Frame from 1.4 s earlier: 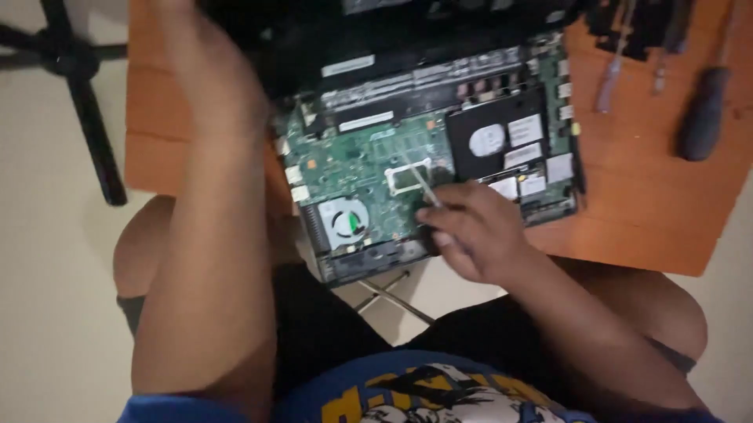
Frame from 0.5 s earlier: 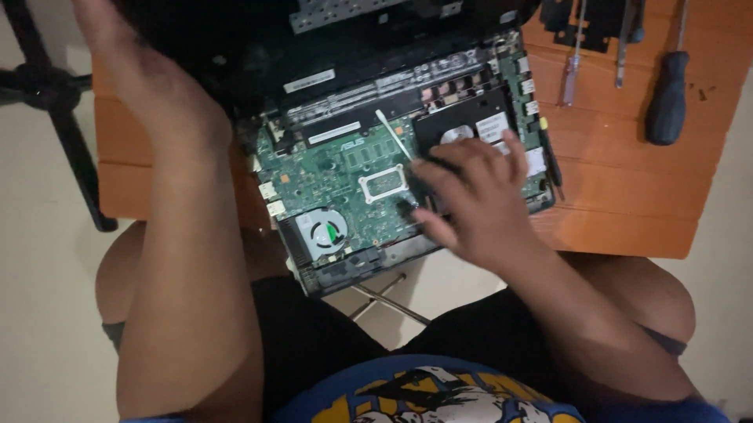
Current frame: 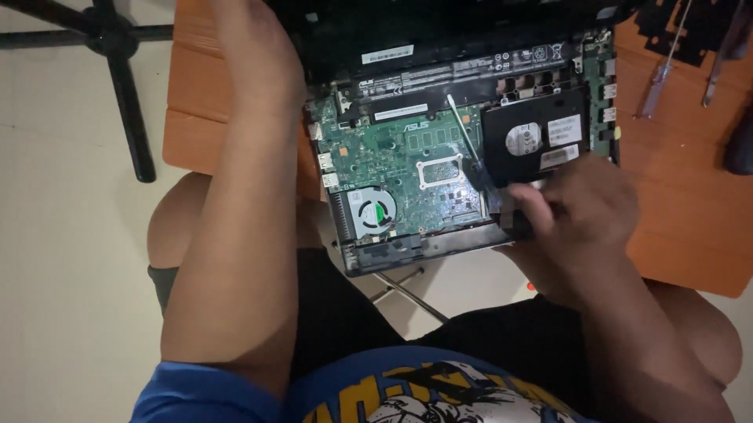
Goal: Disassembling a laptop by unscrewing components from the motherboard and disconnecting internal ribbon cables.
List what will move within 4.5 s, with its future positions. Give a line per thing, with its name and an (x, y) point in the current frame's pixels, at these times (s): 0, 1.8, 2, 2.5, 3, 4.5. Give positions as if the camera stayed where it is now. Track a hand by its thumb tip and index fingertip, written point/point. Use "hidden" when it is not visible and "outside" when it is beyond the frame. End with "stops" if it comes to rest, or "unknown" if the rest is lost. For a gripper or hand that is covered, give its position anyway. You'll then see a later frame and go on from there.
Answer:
opened black ASUS laptop: (441, 123) hidden hidden hidden (385, 110) (433, 123)
black precision screwdriver with yellow cap: (618, 147) (648, 152) (654, 153) (678, 188) (645, 188) (708, 173)
right hand: (519, 178)/(549, 196) (646, 145)/(643, 144) (646, 145)/(649, 141) (663, 170)/(651, 180) (618, 172)/(620, 182) (666, 171)/(694, 164)

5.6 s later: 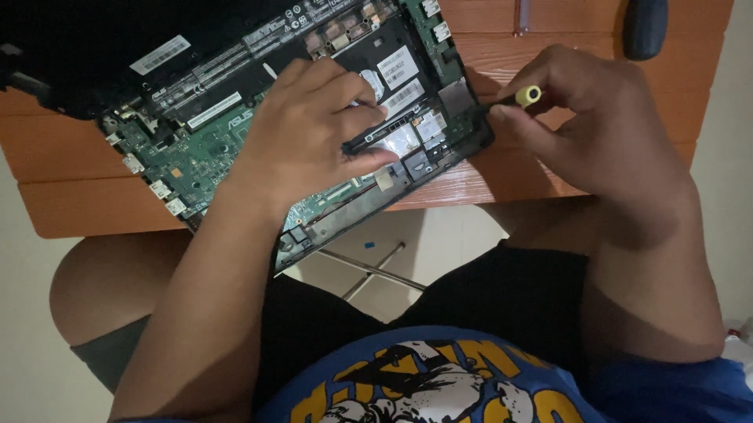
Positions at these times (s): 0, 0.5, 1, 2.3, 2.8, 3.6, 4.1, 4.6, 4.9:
black precision screwdriver with yellow cap: (509, 100) (512, 97) (510, 107) (495, 110) (520, 121) (504, 110) (529, 124) (511, 105) (509, 105)
left hand: (390, 161)/(376, 114) (389, 162)/(376, 114) (390, 162)/(377, 113) (391, 162)/(376, 111) (391, 160)/(375, 116) (387, 159)/(370, 117) (383, 130)/(374, 112) (396, 134)/(391, 120) (509, 128)/(546, 71)
right hand: (497, 116)/(511, 104) (490, 108)/(495, 93) (487, 126)/(491, 105) (502, 104)/(505, 66) (520, 116)/(550, 152) (488, 113)/(519, 107) (501, 123)/(507, 94) (485, 112)/(486, 55) (469, 117)/(496, 13)

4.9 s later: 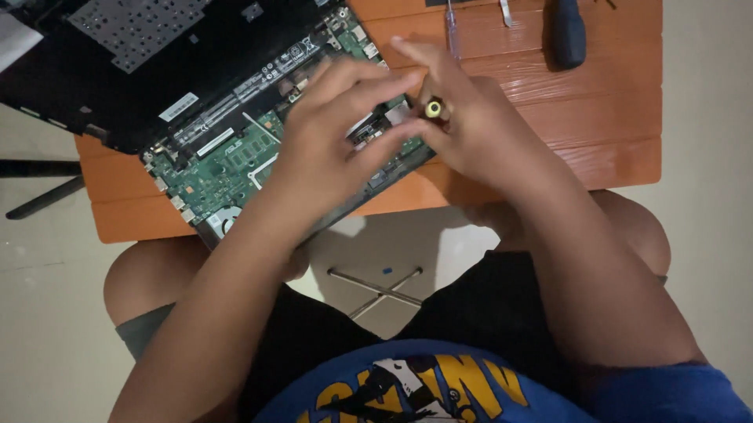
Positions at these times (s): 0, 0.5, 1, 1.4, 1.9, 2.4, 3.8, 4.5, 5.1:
left hand: (417, 126)/(413, 75) (442, 112)/(434, 107) (438, 111)/(423, 108) (433, 121)/(427, 119) (432, 119)/(425, 114) (427, 115)/(423, 108) (421, 165)/(406, 76) (416, 177)/(406, 107) (313, 152)/(288, 150)
right hand: (404, 126)/(398, 43) (419, 120)/(422, 90) (430, 116)/(451, 122) (413, 122)/(410, 127) (412, 117)/(440, 129) (411, 114)/(447, 129) (409, 126)/(417, 124) (412, 117)/(416, 111) (415, 121)/(413, 120)

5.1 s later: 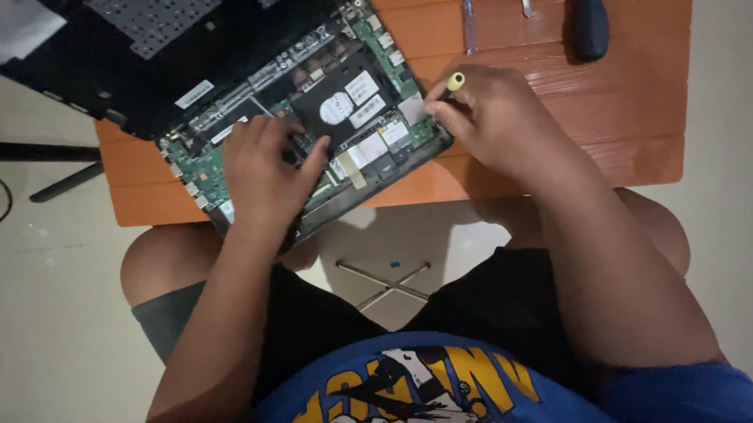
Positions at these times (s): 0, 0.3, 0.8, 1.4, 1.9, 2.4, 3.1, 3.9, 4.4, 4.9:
flat screwdriver with clear blue handle: (280, 125) (282, 119) (301, 115) (296, 84) (291, 91) stops
black precision screwdriver with yellow cap: (445, 94) (447, 95) (446, 93) (447, 89) (440, 85) (439, 89) (446, 97) (485, 66) (477, 67) (435, 90)
left hand: (324, 139)/(300, 136) (310, 144)/(301, 135) (296, 143)/(297, 125) (291, 111)/(297, 88) (447, 88)/(454, 60) (457, 92)/(452, 79) (431, 167)/(426, 81) (436, 165)/(419, 110) (421, 131)/(405, 98) (332, 115)/(321, 38)
right hand: (429, 109)/(426, 108) (431, 108)/(430, 108) (432, 105)/(431, 104) (431, 104)/(430, 104) (440, 101)/(443, 97) (442, 102)/(465, 107) (427, 112)/(423, 111) (476, 47)/(478, 43) (465, 56)/(476, 68) (413, 105)/(456, 112)

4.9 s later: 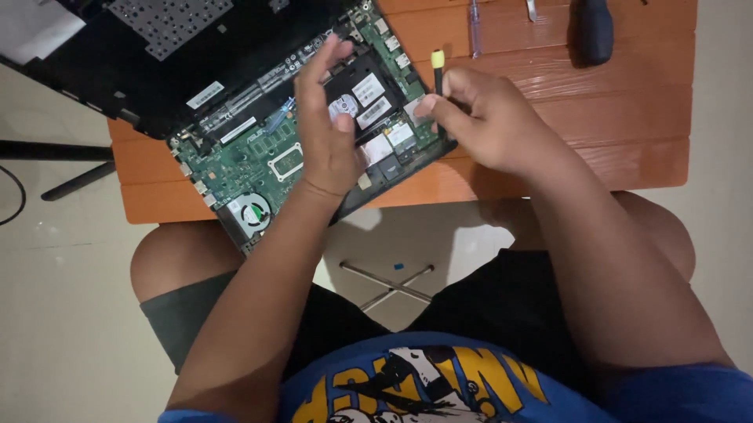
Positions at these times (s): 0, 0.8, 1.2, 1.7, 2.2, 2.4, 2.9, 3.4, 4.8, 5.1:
black precision screwdriver with yellow cap: (440, 94) (442, 92) (445, 88) (441, 88) (443, 88) (451, 78) (476, 59) (469, 78) (473, 66) (471, 67)
left hand: (340, 117)/(330, 42) (369, 145)/(360, 127) (362, 144)/(356, 141) (358, 140)/(359, 127) (334, 120)/(345, 114) (327, 116)/(339, 104) (323, 116)/(336, 105) (350, 133)/(356, 125) (353, 140)/(369, 120) (358, 145)/(362, 133)
right hand: (418, 108)/(460, 115) (429, 101)/(430, 116) (430, 97)/(438, 107) (428, 98)/(439, 106) (431, 98)/(445, 112) (438, 82)/(439, 103) (466, 53)/(464, 61) (458, 76)/(452, 97) (461, 63)/(454, 76) (459, 66)/(453, 75)

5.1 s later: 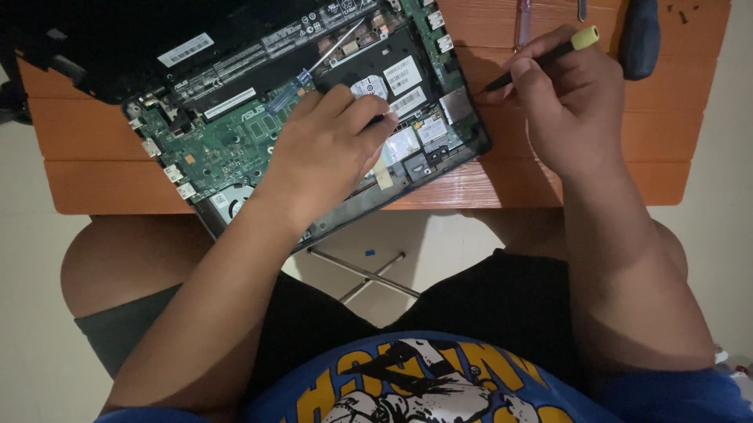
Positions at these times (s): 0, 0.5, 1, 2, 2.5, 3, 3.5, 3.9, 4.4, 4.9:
black precision screwdriver with yellow cap: (533, 63) (524, 84) (516, 89) (500, 105) (494, 94) (495, 96) (498, 93) (497, 100) (501, 98) (501, 94)
left hand: (376, 134)/(385, 122) (383, 129)/(378, 129) (378, 126)/(378, 129) (474, 141)/(489, 94) (520, 101)/(520, 92) (522, 105)/(523, 91) (516, 105)/(517, 89) (484, 121)/(500, 115) (489, 114)/(500, 107) (484, 108)/(472, 113)
right hand: (519, 60)/(508, 69) (514, 87)/(497, 107) (499, 91)/(495, 100) (482, 115)/(478, 115) (484, 117)/(503, 112) (480, 118)/(509, 120) (494, 119)/(503, 109) (500, 104)/(499, 98) (502, 101)/(512, 101) (501, 96)/(526, 97)

